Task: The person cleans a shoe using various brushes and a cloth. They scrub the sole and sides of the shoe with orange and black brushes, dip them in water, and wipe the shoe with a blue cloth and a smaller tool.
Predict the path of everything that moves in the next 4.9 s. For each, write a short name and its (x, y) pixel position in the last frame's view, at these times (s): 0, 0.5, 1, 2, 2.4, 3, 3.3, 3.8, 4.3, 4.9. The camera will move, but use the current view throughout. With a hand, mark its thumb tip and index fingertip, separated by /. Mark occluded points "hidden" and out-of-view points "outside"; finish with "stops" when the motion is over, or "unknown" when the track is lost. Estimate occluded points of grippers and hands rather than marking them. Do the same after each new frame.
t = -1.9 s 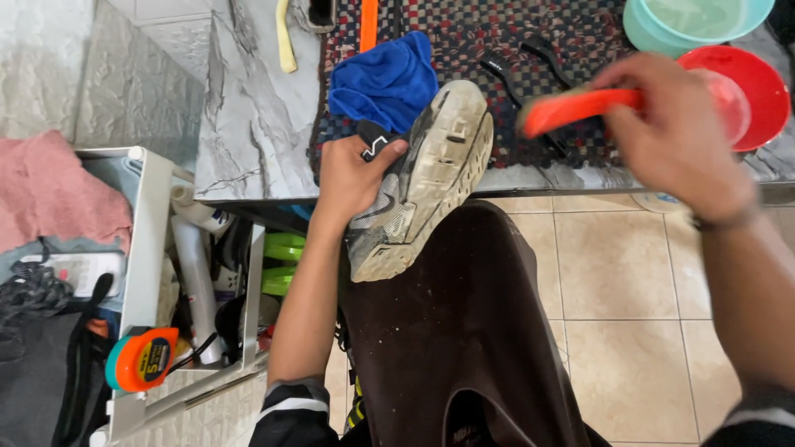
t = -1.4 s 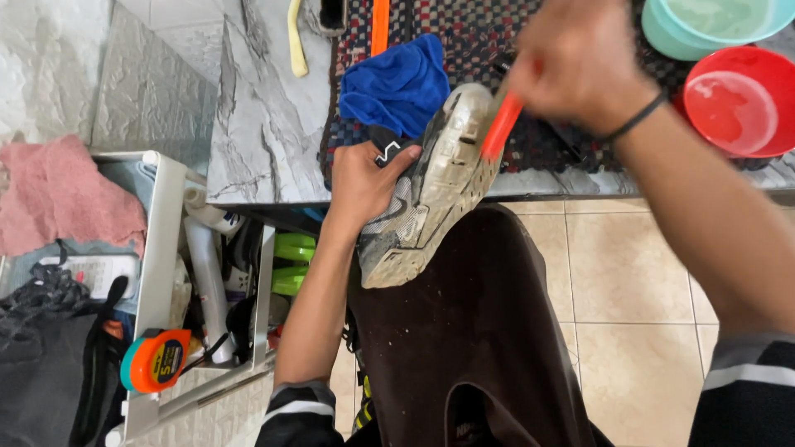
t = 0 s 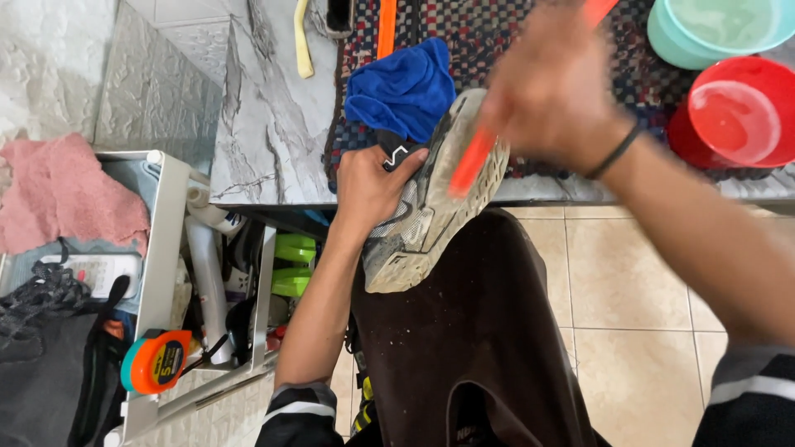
orange wire brush: (522, 99) (538, 83) (535, 127) (539, 124) (562, 93) (558, 120) (555, 131) (580, 103) (571, 92) (552, 134)
right hand: (516, 99)/(539, 95) (537, 73)/(546, 89) (515, 105)/(530, 134) (525, 115)/(532, 135) (544, 97)/(555, 119) (537, 120)/(545, 138) (528, 126)/(544, 140) (553, 107)/(563, 118) (546, 96)/(557, 118) (518, 139)/(536, 147)

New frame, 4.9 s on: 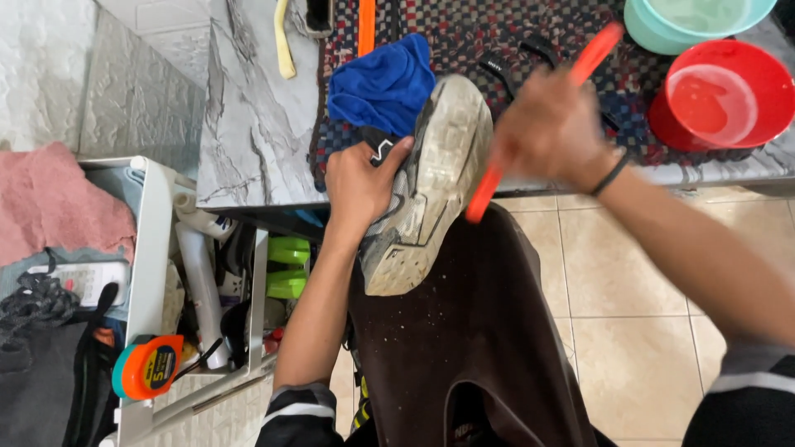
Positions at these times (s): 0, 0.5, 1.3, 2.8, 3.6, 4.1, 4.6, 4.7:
orange wire brush: (537, 120) (550, 112) (567, 94) (549, 96) (522, 88) (541, 43) (522, 64) (523, 63)
right hand: (503, 127)/(522, 133) (527, 110)/(539, 118) (535, 95)/(546, 119) (512, 76)/(540, 115) (498, 61)/(520, 80) (511, 36)/(534, 66) (491, 48)/(516, 77) (487, 49)/(523, 78)

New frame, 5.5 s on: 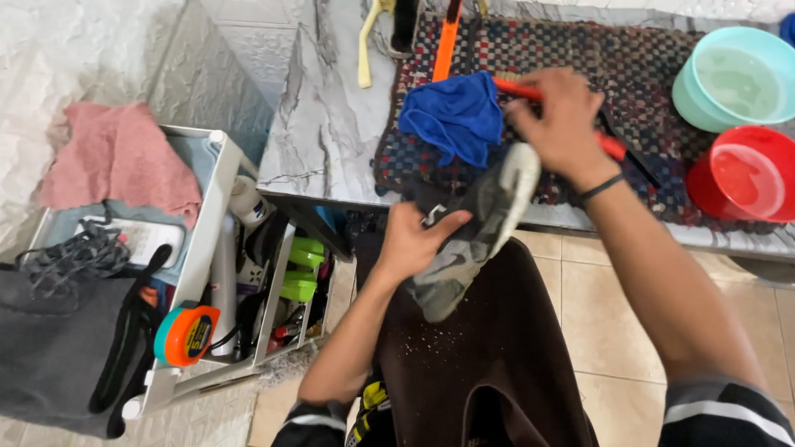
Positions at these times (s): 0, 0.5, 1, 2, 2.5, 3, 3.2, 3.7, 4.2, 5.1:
gray and black sneaker: (470, 233) (411, 240) (498, 276) (484, 287) (482, 279) (484, 263) (468, 252) (436, 231) (445, 237) (438, 254)
blue cloth: (452, 115) (481, 103) (564, 200) (569, 251) (590, 250) (598, 223) (521, 233) (515, 234) (556, 219) (581, 222)
left hand: (465, 210)/(448, 217) (409, 229)/(374, 250) (505, 290)/(496, 297) (481, 289)/(479, 268) (473, 255)/(473, 243) (459, 236)/(458, 231) (442, 221)/(445, 220) (397, 208)/(404, 211) (410, 218)/(424, 212) (388, 225)/(421, 210)
right hand: (515, 109)/(523, 86) (511, 98)/(509, 83) (553, 200)/(549, 165) (565, 268)/(556, 226) (564, 262)/(549, 229) (557, 271)/(564, 237) (510, 268)/(495, 251) (487, 284)/(469, 267) (480, 270)/(490, 207) (536, 218)/(530, 180)

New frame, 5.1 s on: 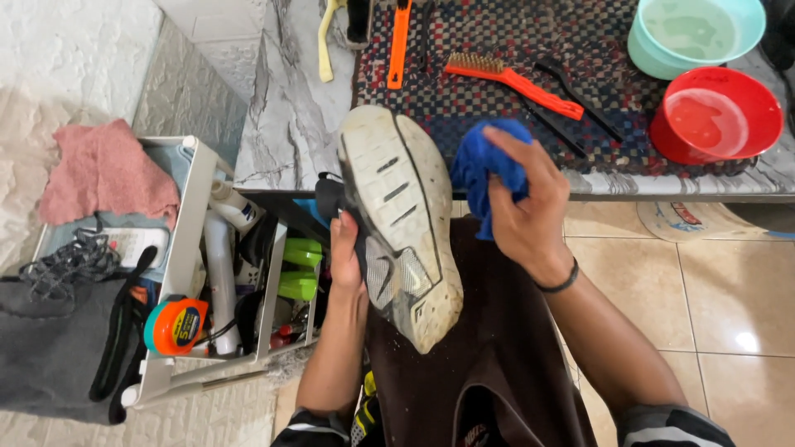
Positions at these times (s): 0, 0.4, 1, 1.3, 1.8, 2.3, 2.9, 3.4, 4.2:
gray and black sneaker: (397, 227) (383, 228) (356, 219) (348, 190) (413, 135) (415, 148) (417, 154) (419, 158) (426, 157)
blue cloth: (488, 168) (477, 163) (421, 132) (354, 164) stops
small black brush: (549, 124) (549, 124) (549, 124) (549, 124) (555, 91) (735, 32) (754, 111) (740, 145) (474, 116)
left hand: (345, 204)/(378, 187) (325, 208)/(364, 183) (291, 202)/(331, 158) (293, 161)/(328, 130) (374, 87)/(401, 100) (375, 109)/(409, 104) (375, 120)/(403, 116) (379, 122)/(401, 122) (396, 126)/(397, 153)
right hand: (486, 182)/(469, 144) (471, 177)/(458, 142) (422, 156)/(405, 116) (535, 116)/(541, 93) (587, 100)/(560, 100) (755, 40)/(747, 40) (776, 127)/(774, 112) (732, 172)/(715, 154) (477, 126)/(485, 128)

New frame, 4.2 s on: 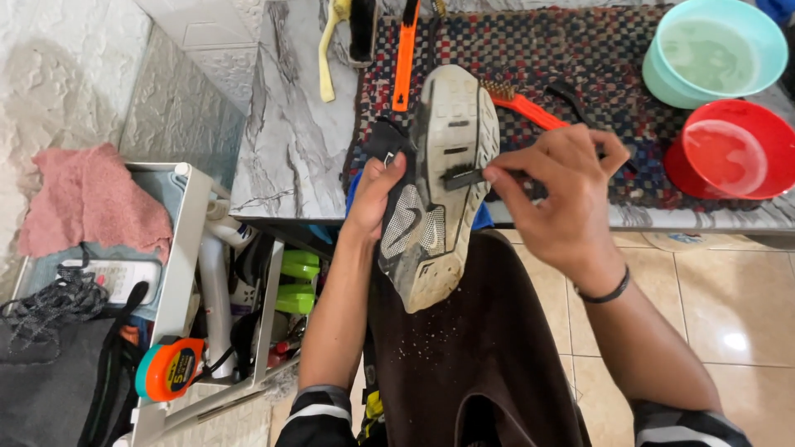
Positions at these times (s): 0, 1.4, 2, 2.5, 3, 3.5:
small black brush: (497, 173) (530, 172) (540, 172) (505, 182) (539, 166) (535, 175)
left hand: (403, 156)/(405, 185) (409, 160)/(413, 182) (413, 146)/(418, 169) (407, 153)/(413, 172) (405, 155)/(412, 172) (394, 158)/(404, 174)
right hand: (493, 167)/(501, 168) (514, 175)/(517, 176) (518, 176)/(522, 176) (486, 181)/(491, 183) (511, 174)/(516, 174) (505, 176)/(508, 179)

